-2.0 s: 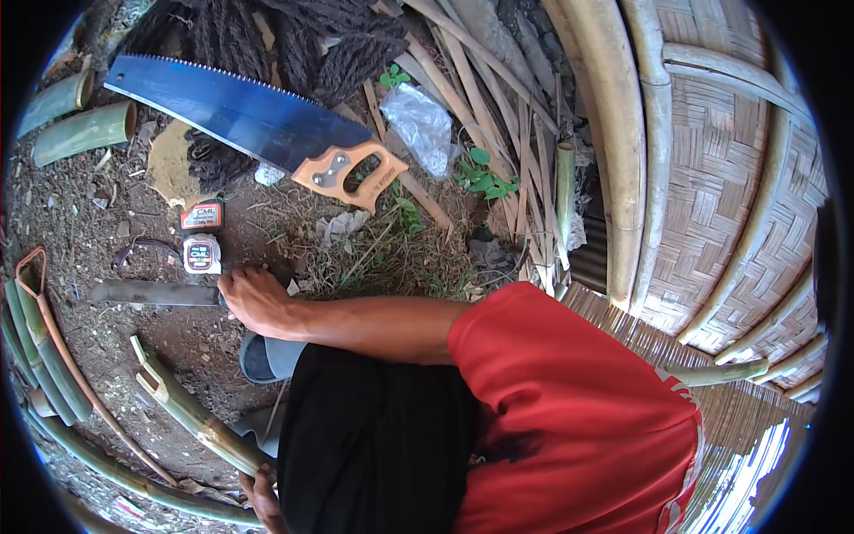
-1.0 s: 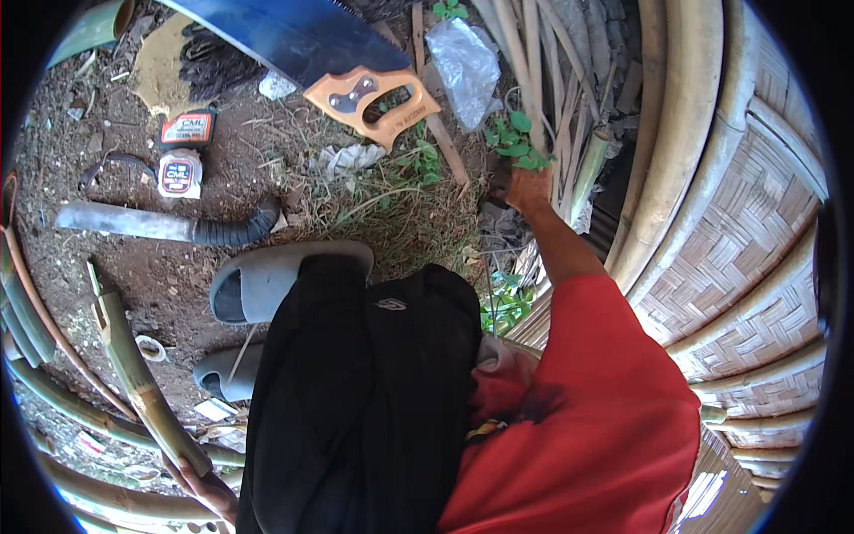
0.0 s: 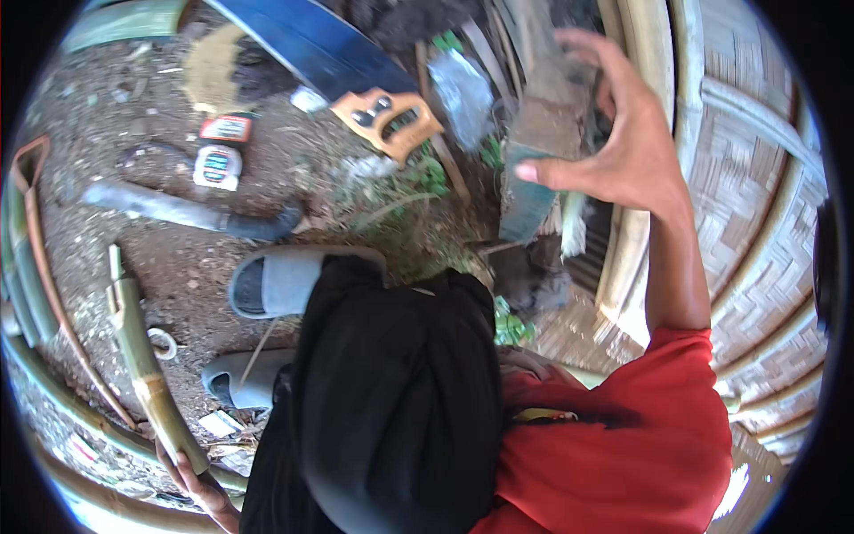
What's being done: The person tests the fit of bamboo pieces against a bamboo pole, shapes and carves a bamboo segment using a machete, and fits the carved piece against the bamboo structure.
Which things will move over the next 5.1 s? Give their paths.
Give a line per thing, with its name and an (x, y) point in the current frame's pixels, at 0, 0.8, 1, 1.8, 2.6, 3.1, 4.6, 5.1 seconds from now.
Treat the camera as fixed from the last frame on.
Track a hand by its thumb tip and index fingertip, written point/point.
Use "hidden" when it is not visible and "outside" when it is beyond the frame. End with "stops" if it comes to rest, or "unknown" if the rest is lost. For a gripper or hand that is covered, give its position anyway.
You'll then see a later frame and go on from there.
notched green bamboo segment: (151, 384) (183, 391) (194, 398) (305, 464) (261, 470) (241, 475) (113, 433) (105, 428)
machete with black handle: (194, 214) (194, 214) (194, 214) (194, 214) (194, 214) (194, 214) (34, 367) (21, 344)
teal-painted wooden plank: (544, 140) (229, 132) (187, 135) (124, 358) (89, 344) (102, 310) (85, 241) (85, 241)
left hand: (174, 456)/(159, 432) (206, 462)/(191, 440) (222, 466)/(203, 445) (339, 509)/(329, 515) outside/(296, 531) outside (136, 462)/(138, 479) (128, 455)/(130, 474)
right hand: (528, 165)/(555, 38) (386, 212)/(405, 117) (417, 202)/(417, 92) (142, 310)/(89, 352) (77, 281)/(33, 289) (111, 227)/(63, 280) (92, 373)/(106, 331) (74, 357)/(88, 326)

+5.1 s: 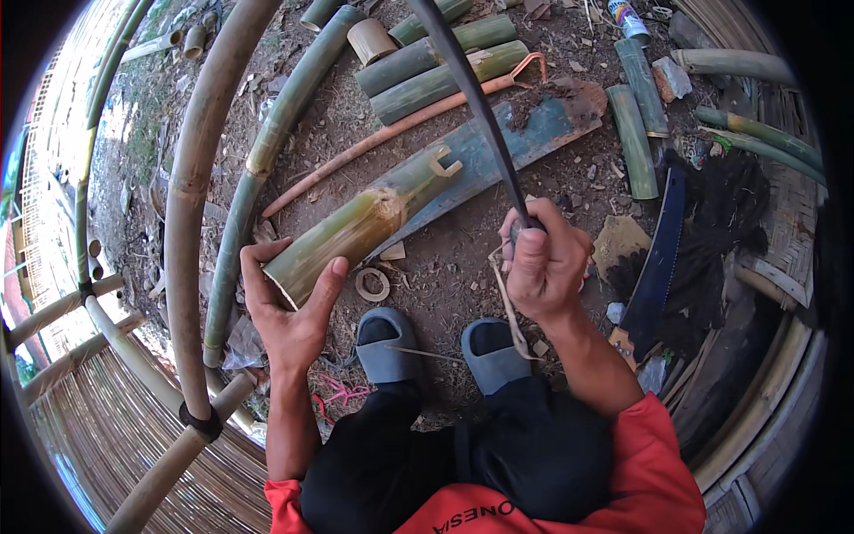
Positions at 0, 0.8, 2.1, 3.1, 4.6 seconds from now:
notched green bamboo segment: (363, 224) (384, 224) (383, 230) (380, 225) (377, 232)
machete with black handle: (486, 120) (460, 160) (451, 144) (462, 178) (429, 189)
left hand: (342, 261)/(291, 250) (358, 257)/(305, 238) (357, 270)/(302, 248) (338, 276)/(292, 252) (338, 287)/(292, 267)
right hand: (502, 221)/(506, 226) (500, 219)/(509, 244) (500, 223)/(507, 235) (502, 229)/(512, 247) (488, 246)/(506, 258)

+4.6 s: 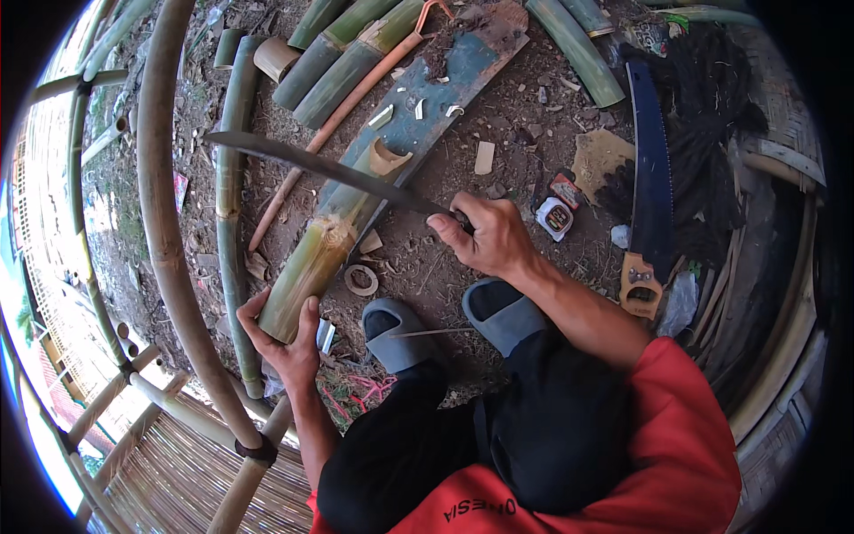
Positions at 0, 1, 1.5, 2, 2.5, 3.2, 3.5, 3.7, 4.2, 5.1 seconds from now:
notched green bamboo segment: (330, 238) (336, 239) (402, 199) (409, 192) (407, 192) (390, 199) (301, 197) (302, 192) (345, 203) (344, 200)
machete with black handle: (360, 180) (403, 150) (411, 132) (405, 147) (406, 132) (443, 118) (456, 106) (448, 114) (403, 190) (394, 188)
left hand: (310, 300)/(266, 295) (312, 310)/(285, 305) (455, 275)/(416, 258) (468, 258)/(419, 247) (464, 261)/(419, 248) (425, 279)/(381, 254) (276, 265)/(265, 254) (239, 257)/(250, 240) (254, 170)/(269, 188) (256, 162)/(274, 178)
right hand: (436, 213)/(466, 217) (451, 202)/(468, 218) (466, 194)/(479, 213) (450, 192)/(471, 215) (448, 186)/(468, 207) (482, 156)/(481, 211) (503, 151)/(503, 200) (501, 164)/(504, 208) (464, 229)/(478, 237) (452, 231)/(469, 240)

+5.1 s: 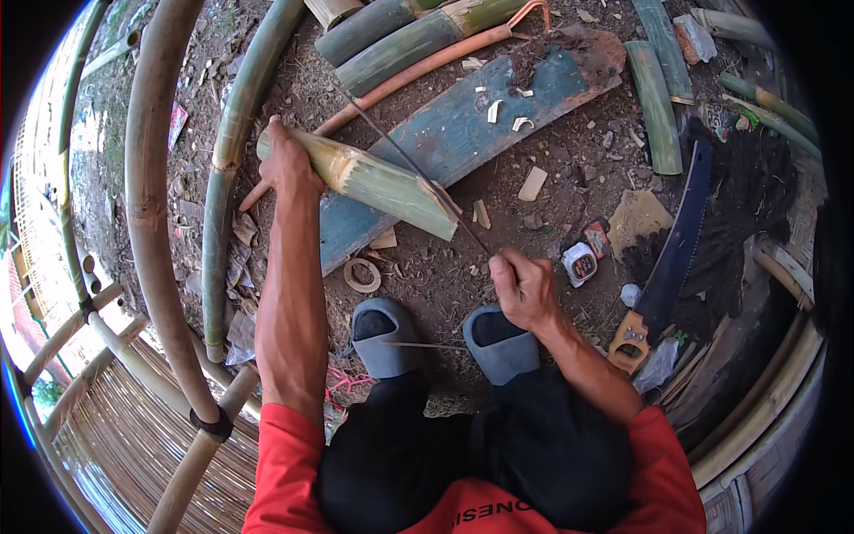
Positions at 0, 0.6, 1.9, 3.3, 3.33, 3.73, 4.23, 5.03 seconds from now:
notched green bamboo segment: (363, 180) (344, 208) (272, 201) outside outside outside outside outside
machete with black handle: (438, 194) (457, 154) (543, 103) stops
left hand: (273, 113)/(288, 135) (213, 230)/(235, 209) (202, 259)/(223, 234) outside outside outside outside outside
right hand: (488, 259)/(496, 268) (504, 248)/(502, 273) (425, 174)/(475, 143) outside outside outside outside outside

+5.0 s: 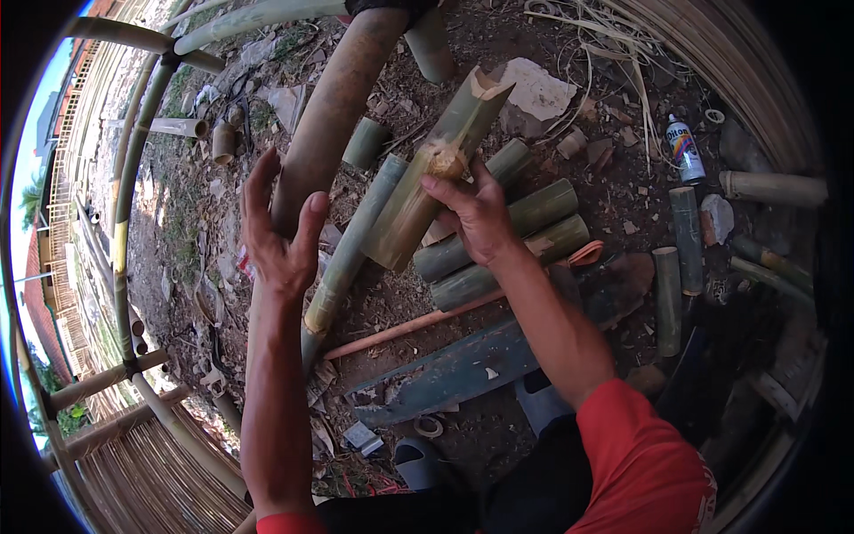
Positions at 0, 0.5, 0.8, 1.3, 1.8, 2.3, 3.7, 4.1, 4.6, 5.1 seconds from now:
notched green bamboo segment: (435, 171) (459, 416) (455, 420) (462, 424) (464, 420) (448, 408) (444, 396) (440, 395) (443, 396) (436, 397)
machete with black handle: (568, 291) (568, 291) (568, 291) (572, 301) (505, 334) (461, 365) (500, 321) (496, 337) stops
left hand: (322, 195)/(265, 153) outside/(390, 429) (446, 476)/(418, 428) (445, 475)/(425, 433) (441, 471)/(428, 430) (428, 465)/(408, 418) (423, 459)/(406, 410) (415, 453)/(401, 405) stops
right hand: (428, 181)/(441, 150) (461, 427)/(464, 386) (458, 431)/(457, 400) (574, 372)/(595, 361) (534, 394)/(548, 396) (522, 413)/(536, 409) (533, 374)/(547, 380) (531, 390)/(544, 394) (534, 396)/(546, 394) (520, 403)/(540, 398)

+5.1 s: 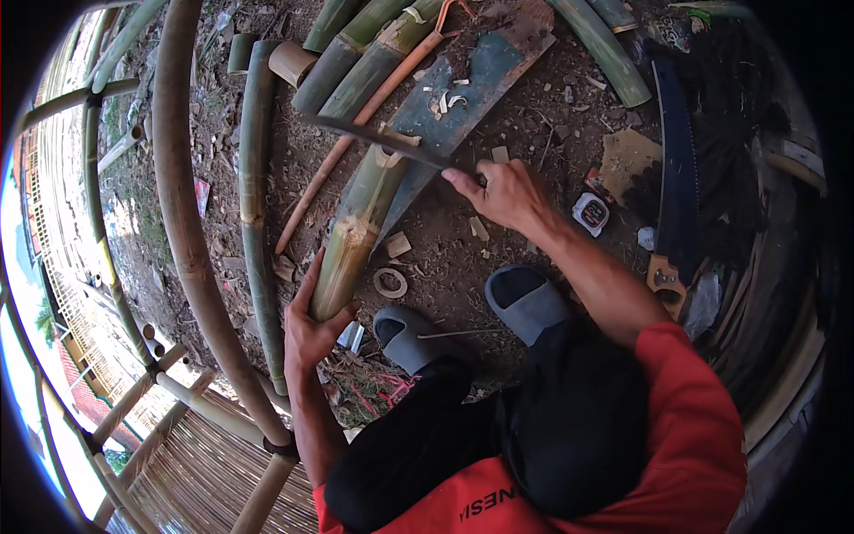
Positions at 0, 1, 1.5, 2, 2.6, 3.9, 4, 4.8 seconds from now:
notched green bamboo segment: (358, 227) (368, 226) (365, 227) (363, 229) (413, 241) (346, 244) (346, 247) (355, 249)
machete with black handle: (407, 150) (426, 137) (420, 146) (413, 159) (417, 184) (413, 162) (381, 192) (414, 188)
left hand: (357, 307)/(323, 251) (363, 308)/(327, 254) (364, 314)/(326, 258) (360, 312)/(324, 255) (436, 327)/(389, 280) (317, 291)/(286, 288) (317, 295)/(286, 293) (325, 299)/(297, 295)
right hand: (448, 194)/(490, 197) (468, 161)/(504, 176) (470, 184)/(496, 202) (473, 189)/(504, 201) (469, 227)/(494, 237) (465, 208)/(495, 216) (457, 225)/(486, 227) (465, 222)/(498, 237)

